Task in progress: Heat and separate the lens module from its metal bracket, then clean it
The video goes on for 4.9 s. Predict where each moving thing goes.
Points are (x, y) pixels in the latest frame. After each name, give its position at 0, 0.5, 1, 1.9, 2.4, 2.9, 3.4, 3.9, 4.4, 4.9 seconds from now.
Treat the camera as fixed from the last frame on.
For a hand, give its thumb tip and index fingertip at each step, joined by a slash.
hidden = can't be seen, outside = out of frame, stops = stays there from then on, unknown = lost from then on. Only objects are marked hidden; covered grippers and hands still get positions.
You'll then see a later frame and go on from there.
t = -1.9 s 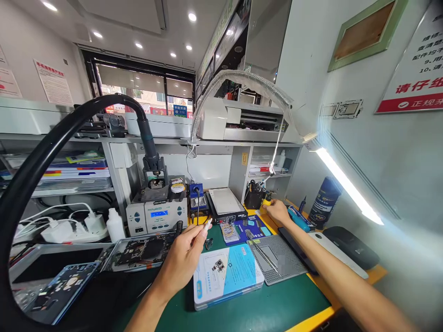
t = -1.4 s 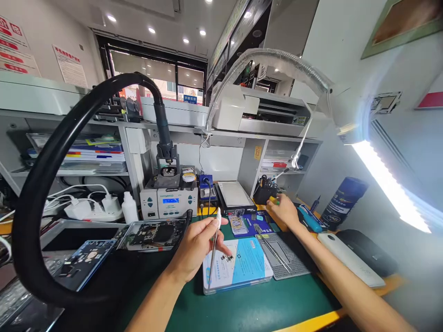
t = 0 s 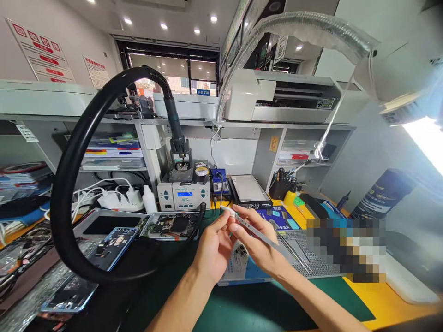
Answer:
metal tweezers tipped with a white wipe: (251, 229) (281, 216) (276, 221) (273, 227) (274, 228) (275, 227) (275, 223) (278, 235) (281, 239) (277, 225)
left hand: (230, 211)/(233, 215) (244, 225)/(249, 220) (237, 254)/(239, 252) (235, 246)/(237, 252) (238, 247)/(239, 254) (238, 246)/(239, 254) (236, 245)/(238, 253) (237, 245)/(238, 254) (236, 246)/(237, 254) (235, 247)/(237, 251)
right hand: (233, 226)/(232, 209) (251, 214)/(246, 210) (255, 232)/(256, 229) (249, 242)/(252, 244) (250, 242)/(252, 245) (251, 242)/(253, 243) (253, 238)/(256, 239) (252, 247)/(250, 245) (253, 250)/(251, 247) (252, 238)/(255, 239)

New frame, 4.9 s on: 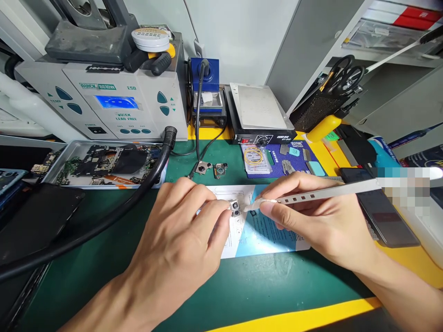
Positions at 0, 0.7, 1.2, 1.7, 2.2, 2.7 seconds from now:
metal tweezers tipped with a white wipe: (338, 191) (337, 214) (330, 180) (338, 217) (337, 199) (314, 191)
left hand: (223, 213)/(226, 218) (225, 214)/(224, 222) (224, 215)/(225, 222) (227, 216)/(223, 227) (229, 218)/(222, 236) (223, 221)/(226, 214)
right hand: (261, 205)/(266, 207) (258, 219)/(253, 216) (264, 194)/(271, 200) (259, 217)/(255, 218) (262, 204)/(265, 209) (262, 195)/(266, 204)

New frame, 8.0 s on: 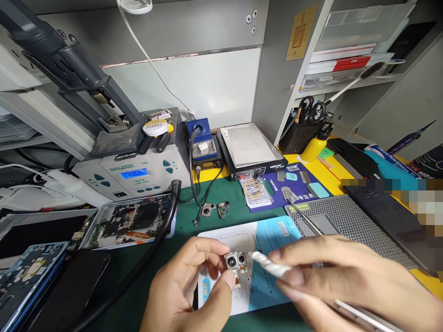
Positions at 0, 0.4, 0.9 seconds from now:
metal tweezers tipped with a white wipe: (336, 303) (338, 231) (336, 229)
dual-lens camera module: (235, 261) (227, 253) (227, 252)
left hand: (232, 270)/(228, 262) (223, 256)/(225, 253) (223, 256)/(226, 253)
right hand: (286, 278)/(287, 291) (285, 234)/(282, 241) (281, 242)/(277, 237)

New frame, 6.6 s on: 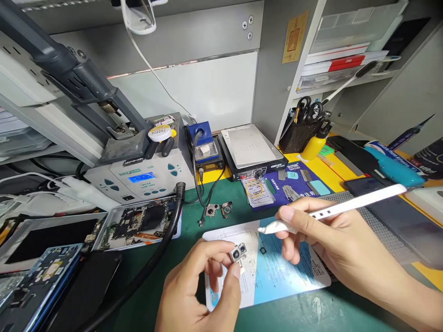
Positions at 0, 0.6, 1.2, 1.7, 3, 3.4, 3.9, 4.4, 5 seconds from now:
metal tweezers tipped with a white wipe: (331, 211) (328, 197) (308, 233) (304, 247) (350, 223) (316, 237) (309, 246) (309, 246) (311, 225)
left hand: (229, 264)/(233, 258) (229, 266)/(237, 261) (243, 286)/(252, 271) (242, 285)/(250, 295) (205, 264)/(211, 266) (227, 292)/(235, 296) (226, 288)/(237, 298) (226, 293)/(240, 293) (227, 297)/(240, 294)
right hand: (281, 213)/(281, 235) (285, 188)/(286, 206) (276, 244)/(265, 244) (270, 268)/(256, 256) (283, 230)/(285, 235) (255, 243)/(262, 251) (251, 251)/(253, 258) (251, 252)/(251, 258) (261, 228)/(266, 233)

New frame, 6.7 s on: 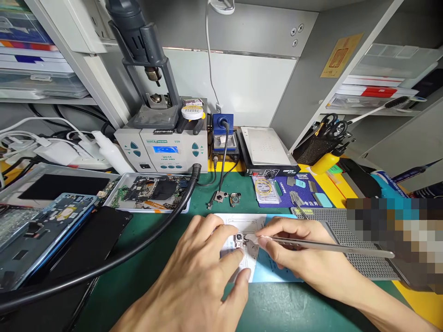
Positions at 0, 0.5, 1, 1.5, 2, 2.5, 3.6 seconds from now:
metal tweezers tipped with a white wipe: (317, 246) (319, 236) (310, 219) (312, 237) (304, 237) (285, 231) (319, 237)
dual-lens camera module: (240, 239) (241, 239) (247, 245) (247, 245) (247, 245) (247, 245) (243, 233)
left hand: (243, 268)/(249, 263) (244, 265)/(249, 263) (245, 254)/(258, 247) (257, 264)/(266, 273) (258, 266)/(265, 270) (237, 261)/(239, 234) (237, 244)/(238, 248)
right hand: (259, 240)/(255, 246) (262, 233)/(262, 243) (277, 219)/(280, 236) (280, 246)/(276, 251) (281, 239)/(288, 253) (279, 223)/(284, 236) (271, 230)/(274, 246)

